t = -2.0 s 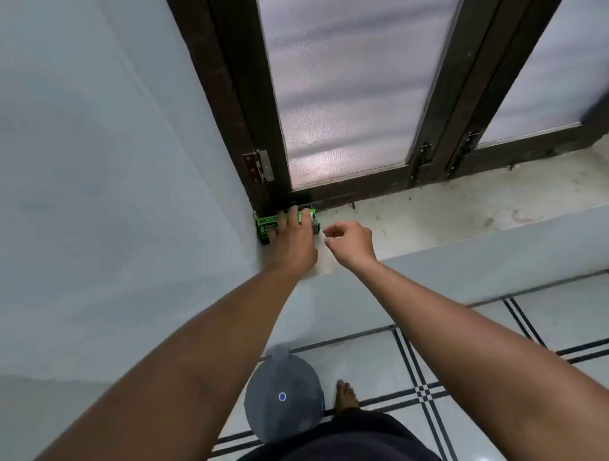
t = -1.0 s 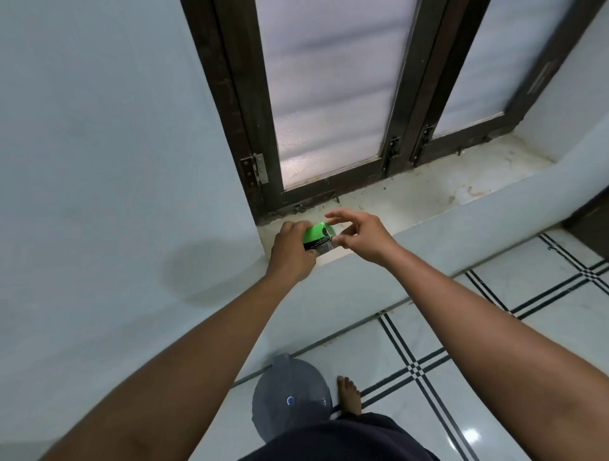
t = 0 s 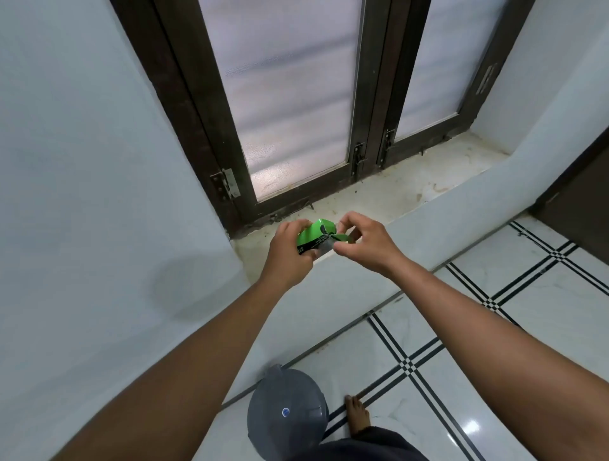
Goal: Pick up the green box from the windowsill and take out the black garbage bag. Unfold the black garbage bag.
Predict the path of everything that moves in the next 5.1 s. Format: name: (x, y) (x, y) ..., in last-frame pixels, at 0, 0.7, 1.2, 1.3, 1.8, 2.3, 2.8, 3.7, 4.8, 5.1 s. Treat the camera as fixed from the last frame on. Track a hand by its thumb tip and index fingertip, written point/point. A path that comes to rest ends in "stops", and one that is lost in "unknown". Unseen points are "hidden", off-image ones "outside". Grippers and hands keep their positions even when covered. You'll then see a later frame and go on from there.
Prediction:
green and black box: (315, 237) (324, 215) (330, 189) (328, 182) (310, 206) (274, 229) stops
roll of black garbage bags: hidden hidden hidden (350, 207) (340, 208) (315, 221) (309, 229) (289, 238) (298, 243) (302, 238)
black garbage bag: hidden hidden hidden hidden hidden hidden (321, 225) (317, 232) (330, 245) (331, 238)
left hand: (317, 251)/(310, 225) (319, 236)/(313, 208) (324, 208)/(338, 190) (320, 203)/(335, 182) (305, 201)/(293, 192) (310, 206)/(318, 211) (312, 213)/(309, 218) (306, 228)/(302, 230) (294, 233)/(308, 236) (314, 237)/(315, 232)
right hand: (337, 244)/(341, 239) (337, 205)/(343, 203) (341, 205)/(330, 208) (345, 194)/(333, 202) (344, 210)/(342, 209) (314, 215)/(315, 214) (332, 220)/(315, 212) (327, 221)/(314, 217) (313, 231)/(326, 221) (337, 224)/(329, 221)

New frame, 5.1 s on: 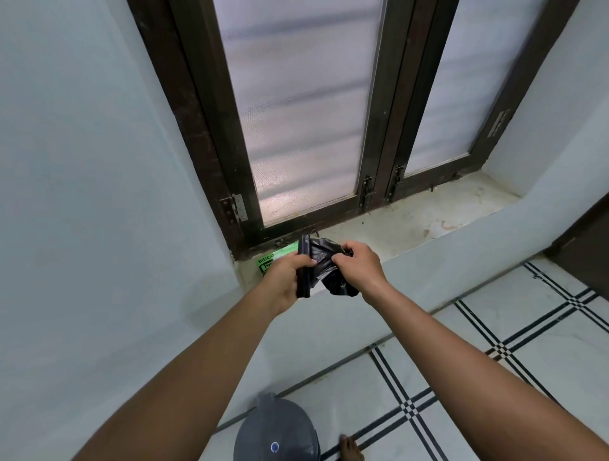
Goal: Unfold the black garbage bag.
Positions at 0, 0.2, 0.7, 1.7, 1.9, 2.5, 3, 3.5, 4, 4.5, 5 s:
roll of black garbage bags: (304, 266) (302, 265) (298, 263) (303, 265) (302, 262) (301, 267) (301, 268) (295, 270) (291, 273) (285, 267) (272, 251)
black garbage bag: (333, 269) (335, 270) (334, 271) (334, 267) (336, 266) (337, 269) (337, 274) (335, 276) (333, 283) (316, 286) (298, 282)
left hand: (315, 267)/(318, 261) (301, 259)/(313, 259) (296, 255)/(311, 257) (303, 253)/(317, 255) (317, 254)/(319, 254) (315, 256)/(315, 257) (305, 254)/(312, 255) (312, 265)/(312, 255) (306, 267)/(311, 253) (299, 255)/(303, 245) (278, 247)/(274, 239)
right hand: (339, 256)/(331, 252) (355, 266)/(326, 252) (318, 256)/(330, 254) (324, 256)/(328, 251) (340, 257)/(328, 245) (319, 260)/(329, 249) (338, 262)/(323, 259) (321, 262)/(323, 252) (315, 259)/(320, 257) (305, 261)/(307, 272) (312, 260)/(307, 263)

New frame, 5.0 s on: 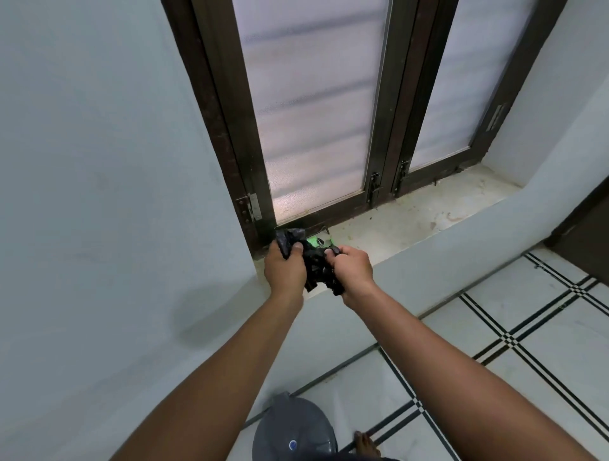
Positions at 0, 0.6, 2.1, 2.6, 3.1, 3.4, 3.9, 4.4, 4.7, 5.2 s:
roll of black garbage bags: (290, 247) (290, 253) (329, 248) (331, 241) (337, 232) (348, 229) (348, 231) (346, 214) (345, 221) (333, 217)
black garbage bag: (326, 271) (371, 261) (377, 227) (375, 207) (383, 188) (396, 187) stops
left hand: (295, 243)/(291, 235) (287, 244)/(280, 240) (334, 243)/(331, 242) (322, 245)/(320, 237) (330, 241)/(324, 232) (343, 237)/(337, 225) (348, 234)/(341, 230) (315, 221)/(312, 225) (322, 235)/(320, 234) (305, 223)/(311, 222)
right hand: (329, 254)/(324, 258) (383, 255)/(373, 251) (363, 229)/(356, 241) (362, 228)/(352, 221) (367, 219)/(355, 206) (363, 209)/(354, 217) (358, 220)/(355, 222) (359, 217)/(355, 208) (361, 226)/(354, 218) (350, 227)/(346, 217)

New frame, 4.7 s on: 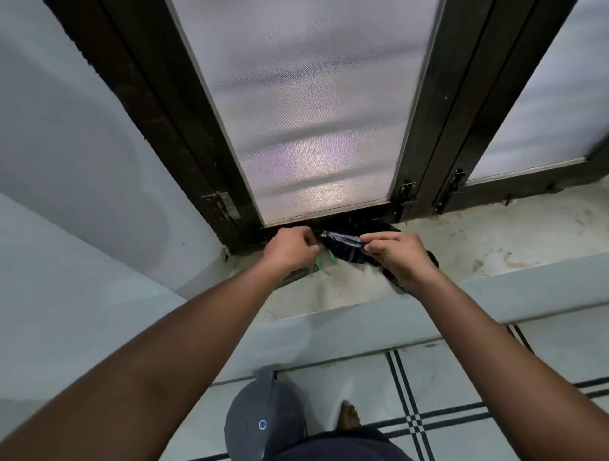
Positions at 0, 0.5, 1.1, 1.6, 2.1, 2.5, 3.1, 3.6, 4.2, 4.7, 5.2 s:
green and black box: (301, 268) (275, 268) (235, 276) (243, 275) (253, 278) (261, 268) (275, 255) (267, 258) (262, 265) stops
roll of black garbage bags: (347, 240) (329, 234) (289, 250) hidden hidden hidden hidden hidden hidden hidden hidden
black garbage bag: (381, 249) (381, 249) (381, 249) (381, 249) (381, 249) (381, 249) (371, 264) (371, 266) (341, 383) (156, 446) outside
left hand: (315, 250)/(316, 246) (291, 235)/(298, 236) (295, 263)/(283, 234) (291, 267)/(280, 255) (288, 274)/(276, 247) (291, 266)/(271, 252) (261, 270)/(274, 254) (264, 276)/(268, 253) (345, 314)/(351, 307) (254, 421)/(268, 415) (190, 438)/(195, 449)
right hand: (366, 252)/(360, 239) (349, 251)/(345, 238) (317, 238)/(298, 235) (286, 241)/(294, 235) (272, 249)/(275, 248) (277, 250)/(280, 250) (364, 256)/(359, 238) (361, 258)/(353, 259) (349, 317)/(339, 311) (270, 418)/(277, 414) outside

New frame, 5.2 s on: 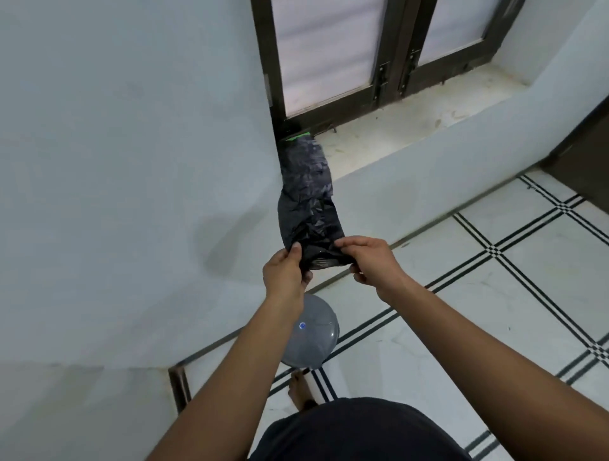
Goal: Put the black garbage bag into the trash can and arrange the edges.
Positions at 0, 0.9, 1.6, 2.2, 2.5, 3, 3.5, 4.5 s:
black garbage bag: (308, 207) (441, 394) outside outside outside outside outside (297, 431)
left hand: (299, 246)/(305, 251) (295, 348)/(308, 366) outside outside outside/(309, 447) outside outside/(254, 450) (256, 451)/(233, 403)
right hand: (346, 250)/(335, 247) (361, 348)/(369, 347) outside outside/(460, 445) (475, 398)/(475, 380) (430, 420)/(427, 427) (400, 397)/(395, 380) (353, 375)/(362, 372)

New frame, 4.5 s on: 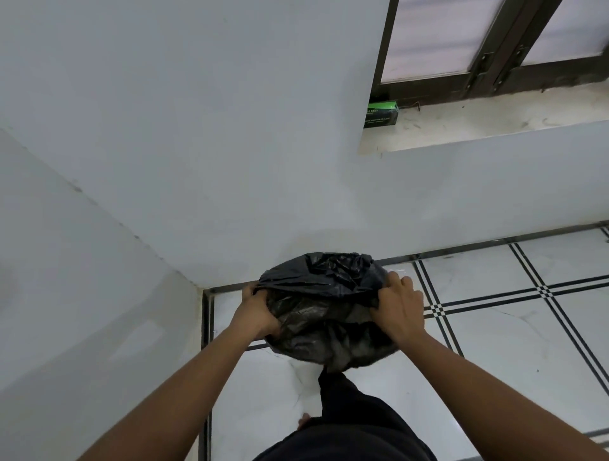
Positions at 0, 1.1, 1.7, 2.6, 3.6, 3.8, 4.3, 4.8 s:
black garbage bag: (325, 309) (324, 299) (319, 303) (324, 278) (321, 281) (323, 287) (323, 295) (330, 316)
left hand: (281, 329)/(270, 294) (299, 307)/(296, 298) (292, 295)/(292, 295) (300, 271)/(299, 273) (301, 281)/(294, 272) (297, 305)/(295, 279) (299, 314)/(294, 292) (304, 329)/(294, 306)
right hand: (376, 307)/(385, 308) (340, 281)/(345, 292) (337, 290)/(338, 289) (347, 272)/(346, 276) (356, 292)/(351, 283) (361, 296)/(354, 281) (355, 314)/(357, 287) (362, 315)/(359, 296)

